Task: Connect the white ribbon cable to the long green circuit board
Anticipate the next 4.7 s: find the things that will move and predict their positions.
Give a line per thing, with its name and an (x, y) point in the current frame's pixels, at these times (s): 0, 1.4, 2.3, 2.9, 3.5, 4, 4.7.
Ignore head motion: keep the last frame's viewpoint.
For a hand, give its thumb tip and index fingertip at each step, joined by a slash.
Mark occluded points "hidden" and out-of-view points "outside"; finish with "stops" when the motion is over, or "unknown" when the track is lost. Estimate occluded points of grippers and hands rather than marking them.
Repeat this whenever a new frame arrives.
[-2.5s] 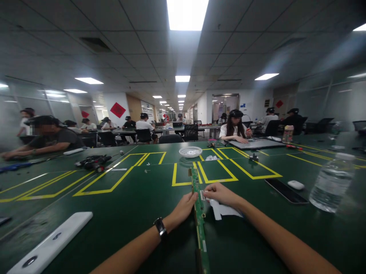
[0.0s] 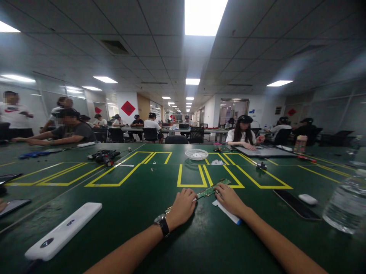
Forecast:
long green circuit board: (203, 194) (196, 201) (203, 204) (197, 205) (196, 205) (198, 204) (199, 203)
white ribbon cable: (226, 212) (231, 212) (233, 215) (228, 218) (225, 220) (226, 216) (226, 216)
left hand: (196, 201)/(198, 199) (198, 203)/(200, 195) (206, 201)/(208, 197) (199, 191)/(200, 196) (202, 192)/(202, 196) (203, 196)/(204, 195) (205, 196)/(205, 195)
right hand: (216, 193)/(213, 190) (218, 194)/(220, 192) (207, 190)/(206, 194) (206, 199)/(204, 196) (206, 195)/(207, 203) (207, 192)/(208, 198) (207, 192)/(208, 198)

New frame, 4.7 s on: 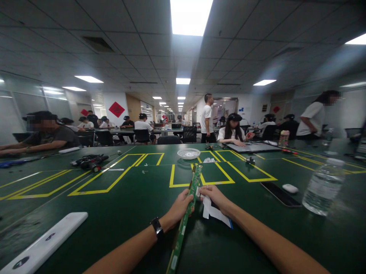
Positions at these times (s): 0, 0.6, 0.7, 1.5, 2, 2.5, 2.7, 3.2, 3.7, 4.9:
long green circuit board: (190, 202) (192, 201) (192, 202) (192, 202) (194, 201) (207, 185) (207, 182) (203, 184) (207, 184) (210, 168)
white ribbon cable: (213, 212) (215, 209) (216, 210) (217, 211) (217, 211) (233, 199) stops
left hand: (196, 194)/(197, 193) (197, 196)/(200, 191) (196, 196)/(200, 191) (197, 198)/(202, 191) (200, 199)/(204, 191) (177, 183)/(178, 181) (184, 191)/(186, 188) (178, 186)/(181, 186) (186, 197)/(190, 194) (187, 200)/(189, 202)
right hand: (198, 190)/(200, 196) (199, 190)/(200, 197) (199, 190)/(200, 198) (198, 191)/(201, 199) (198, 191)/(201, 199) (232, 179)/(236, 185) (229, 180)/(232, 181) (226, 186)/(226, 183) (225, 186)/(223, 183) (205, 174)/(205, 169)

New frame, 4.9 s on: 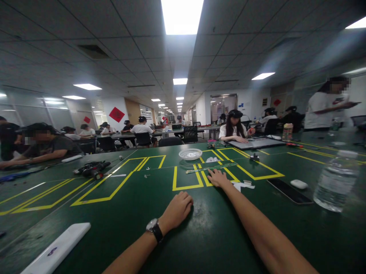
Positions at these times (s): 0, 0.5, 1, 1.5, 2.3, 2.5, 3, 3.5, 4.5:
long green circuit board: (213, 167) (212, 167) (202, 195) (200, 210) (188, 207) (188, 206) (190, 207) (191, 207) (193, 209)
white ribbon cable: (242, 186) (242, 186) (242, 186) (237, 191) (230, 200) (228, 202) (220, 208) (216, 216) (219, 216)
left hand: (190, 203)/(193, 205) (191, 204)/(194, 205) (188, 196)/(190, 195) (205, 212)/(208, 203) (191, 199)/(190, 193) (190, 198)/(189, 195) (196, 193)/(196, 196) (198, 195)/(198, 198) (200, 198)/(201, 199)
right hand: (208, 175)/(208, 169) (207, 172)/(207, 166) (201, 196)/(201, 192) (227, 181)/(230, 176) (223, 188)/(229, 186) (221, 191)/(222, 187) (203, 191)/(202, 192) (201, 194)/(201, 195) (202, 195)/(202, 196)

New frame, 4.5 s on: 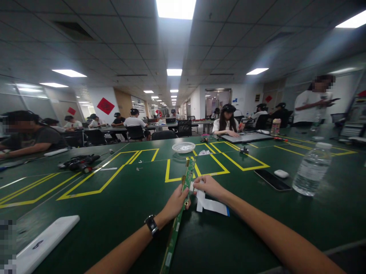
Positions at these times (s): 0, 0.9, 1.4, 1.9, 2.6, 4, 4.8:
long green circuit board: (184, 198) (185, 198) (208, 180) (204, 175) (212, 156) (208, 158) (193, 193)
white ribbon cable: (209, 203) (211, 204) (233, 182) stops
left hand: (191, 187)/(193, 189) (192, 190)/(193, 187) (173, 180)/(175, 181) (176, 184)/(178, 184) (179, 188)/(181, 186) (183, 194)/(185, 194) (182, 190)/(185, 186)
right hand: (193, 186)/(194, 187) (192, 185)/(193, 189) (226, 169)/(229, 174) (225, 172)/(224, 171) (226, 171)/(223, 165) (199, 169)/(198, 166) (187, 202)/(184, 192)

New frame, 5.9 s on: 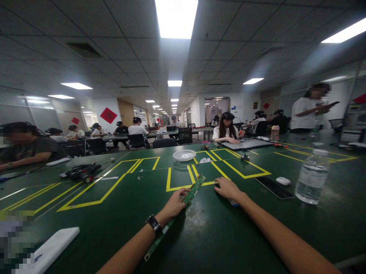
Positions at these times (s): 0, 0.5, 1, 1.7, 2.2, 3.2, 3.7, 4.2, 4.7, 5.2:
long green circuit board: (183, 205) (185, 204) (184, 205) (182, 209) (185, 207) (185, 207) (185, 207) (186, 207) (187, 208) (199, 194)
white ribbon cable: (233, 202) (230, 199) (214, 212) (210, 210) (209, 215) (210, 216) (211, 216) (213, 214) (212, 215) (229, 196)
left hand: (187, 206)/(192, 193) (190, 200)/(191, 191) (189, 192)/(186, 196) (189, 194)/(190, 194) (189, 193)/(193, 194) (189, 194)/(192, 194) (189, 195)/(193, 195) (191, 196)/(194, 196) (192, 197)/(194, 195) (177, 188)/(177, 187)
right hand: (215, 187)/(215, 182) (222, 186)/(224, 183) (198, 202)/(196, 197) (195, 194)/(197, 200) (193, 197)/(196, 203) (194, 198)/(196, 204) (194, 199)/(197, 205) (193, 199)/(197, 205) (193, 199)/(196, 205) (214, 180)/(217, 187)

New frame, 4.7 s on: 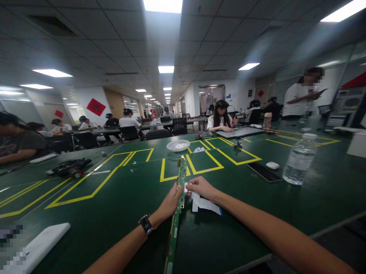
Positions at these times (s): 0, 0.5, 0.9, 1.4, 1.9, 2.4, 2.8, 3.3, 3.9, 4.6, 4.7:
long green circuit board: (180, 196) (193, 182) (196, 178) (196, 173) (203, 170) (202, 169) (202, 169) (202, 170) (197, 195) (205, 190) (206, 189)
white ribbon cable: (203, 202) (220, 183) stops
left hand: (184, 186)/(186, 184) (169, 178)/(170, 177) (172, 183)/(173, 180) (174, 186)/(176, 182) (177, 190)/(178, 183) (177, 191)/(179, 183) (177, 191)/(180, 183) (174, 187)/(177, 182) (175, 187)/(177, 183) (178, 190)/(181, 186) (181, 190)/(184, 186)
right hand: (185, 187)/(188, 193) (206, 168)/(210, 174) (216, 167)/(215, 167) (215, 168)/(214, 168) (215, 169)/(213, 162) (216, 169)/(213, 162) (206, 170)/(205, 163) (200, 175)/(200, 168) (192, 184)/(188, 181) (200, 180)/(199, 181) (198, 180)/(198, 181)

